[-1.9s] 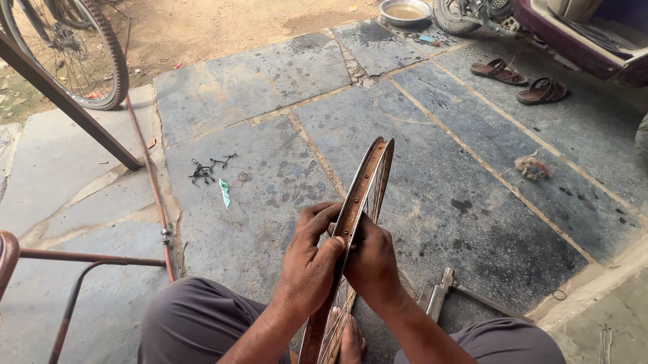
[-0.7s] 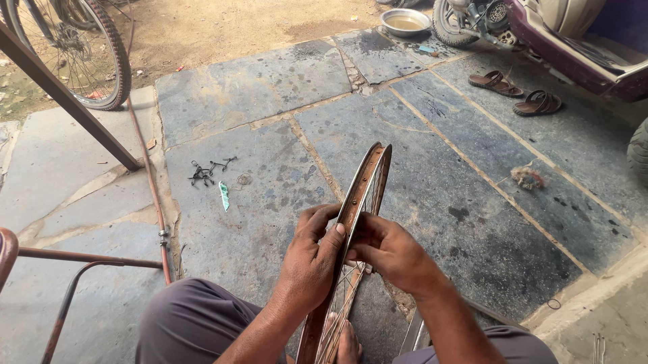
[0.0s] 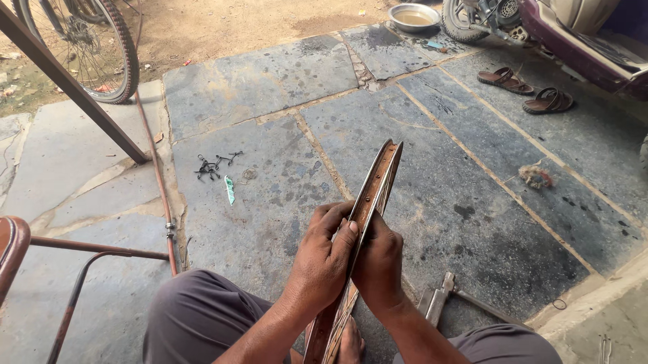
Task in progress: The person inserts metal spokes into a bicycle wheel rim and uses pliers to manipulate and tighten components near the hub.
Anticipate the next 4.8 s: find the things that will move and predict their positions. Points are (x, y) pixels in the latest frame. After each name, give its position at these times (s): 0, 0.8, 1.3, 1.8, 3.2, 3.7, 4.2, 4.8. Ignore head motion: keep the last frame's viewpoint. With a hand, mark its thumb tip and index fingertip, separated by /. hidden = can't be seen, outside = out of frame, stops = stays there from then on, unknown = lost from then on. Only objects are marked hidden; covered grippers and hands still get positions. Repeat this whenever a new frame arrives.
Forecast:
small round metal spoke wrench: hidden (357, 240) (340, 241) (346, 240) (361, 244) (365, 238) stops
left hand: (351, 224)/(354, 209) (340, 221)/(343, 205) (326, 221)/(330, 207) (333, 218)/(337, 203) (342, 232)/(345, 206) (341, 229)/(346, 200) (343, 231)/(348, 201) (345, 234)/(350, 205)
right hand: (347, 227)/(352, 223) (355, 249)/(351, 242) (338, 241)/(330, 223) (349, 241)/(334, 230) (341, 231)/(355, 224) (342, 226)/(366, 225) (364, 236)/(358, 209) (342, 223)/(360, 222)

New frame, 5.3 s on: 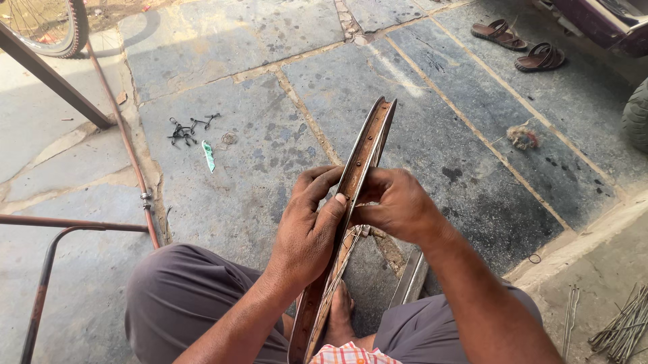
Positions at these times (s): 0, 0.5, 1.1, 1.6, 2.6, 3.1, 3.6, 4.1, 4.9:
small round metal spoke wrench: (360, 213) (355, 216) (361, 226) (359, 214) (356, 203) (355, 198) (358, 196) (344, 215) (322, 246)
left hand: (340, 197)/(343, 171) (330, 207)/(332, 177) (341, 206)/(337, 166) (338, 205)/(340, 179) (337, 205)/(339, 176) (326, 229)/(329, 231) (320, 230)/(321, 214) (313, 224)/(315, 206) (304, 234)/(302, 223)
right hand: (348, 213)/(344, 191) (342, 222)/(350, 204) (344, 220)/(350, 212) (344, 216)/(357, 191) (343, 211)/(352, 194) (351, 203)/(350, 197) (359, 194)/(363, 191) (322, 231)/(326, 214) (309, 233)/(323, 230)

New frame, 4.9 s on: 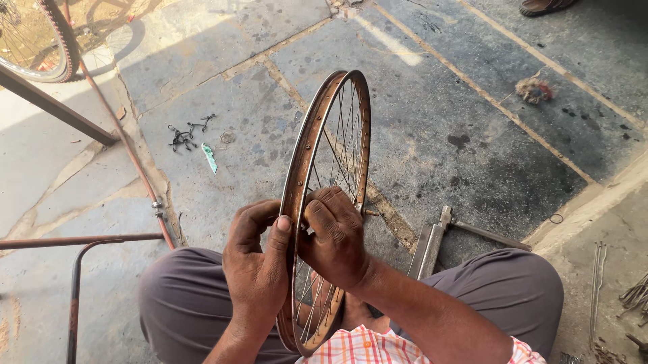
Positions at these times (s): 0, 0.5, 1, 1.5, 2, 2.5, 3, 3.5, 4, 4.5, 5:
rusty spoked bicycle wheel: (325, 212) (321, 211) (324, 202) (319, 212) (320, 213) (324, 204) (323, 200) (321, 209) (332, 196) (319, 206) (309, 208)
small round metal spoke wrench: (307, 229) (303, 209) (316, 212) (319, 219) (317, 222) (321, 233) (315, 226) (302, 255) (323, 232) (327, 189) (325, 183)
left hand: (284, 219)/(282, 208) (282, 226)/(273, 194) (290, 229)/(288, 200) (294, 234)/(286, 204) (291, 238)/(288, 219) (282, 249)/(289, 229) (282, 249)/(287, 228) (282, 254)/(283, 227) (299, 231)/(297, 208) (297, 195)/(297, 166) (290, 205)/(287, 172)
right hand: (293, 216)/(304, 212) (290, 231)/(289, 217) (295, 213)/(306, 194) (304, 230)/(299, 203) (317, 228)/(318, 218) (321, 226)/(310, 218) (318, 222)/(318, 210) (293, 243)/(280, 236) (300, 229)/(307, 205) (312, 192)/(331, 174) (306, 191)/(319, 181)

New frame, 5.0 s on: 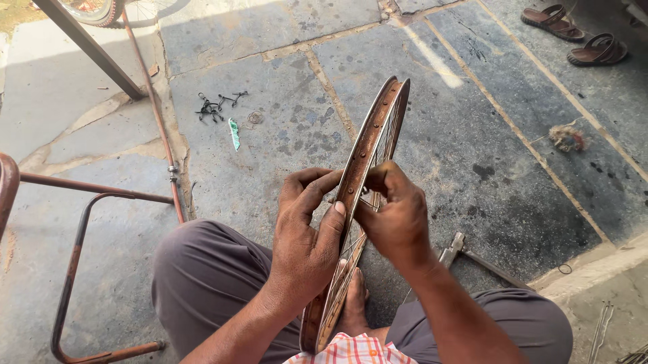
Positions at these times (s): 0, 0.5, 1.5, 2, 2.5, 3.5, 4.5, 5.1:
rusty spoked bicycle wheel: (355, 214) (352, 212) (351, 215) (356, 214) (366, 220) (370, 212) (369, 216) (363, 223)
small round metal spoke wrench: (367, 192) (367, 197) (368, 209) (366, 220) (373, 229) (371, 229) (353, 203) (356, 216)
left hand: (338, 207)/(340, 174) (341, 201)/(341, 174) (341, 204)/(343, 176) (344, 204)/(345, 178) (357, 215)/(359, 194) (333, 233)/(335, 213) (343, 193)/(341, 174) (339, 199)/(338, 181)
right hand: (346, 196)/(360, 189) (345, 197)/(365, 175) (350, 211)/(359, 188) (346, 207)/(356, 204) (351, 220)/(366, 204) (347, 248)/(369, 231) (353, 186)/(335, 184) (334, 203)/(347, 197)

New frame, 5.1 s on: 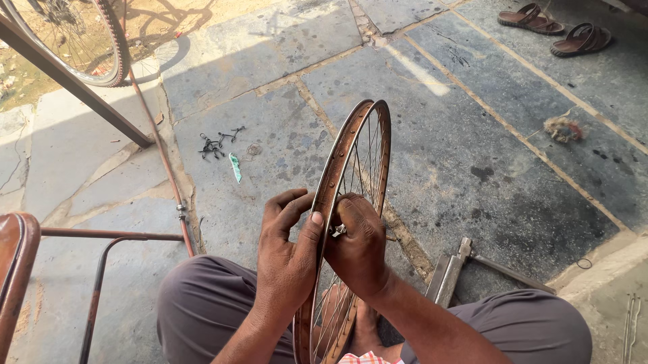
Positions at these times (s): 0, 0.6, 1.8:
small round metal spoke wrench: (337, 230) (321, 217) (356, 216)
left hand: (317, 215)/(316, 198) (302, 210)/(287, 176) (317, 239)/(315, 209)
right hand: (316, 219)/(327, 212) (309, 222)/(316, 202) (340, 207)/(347, 206)

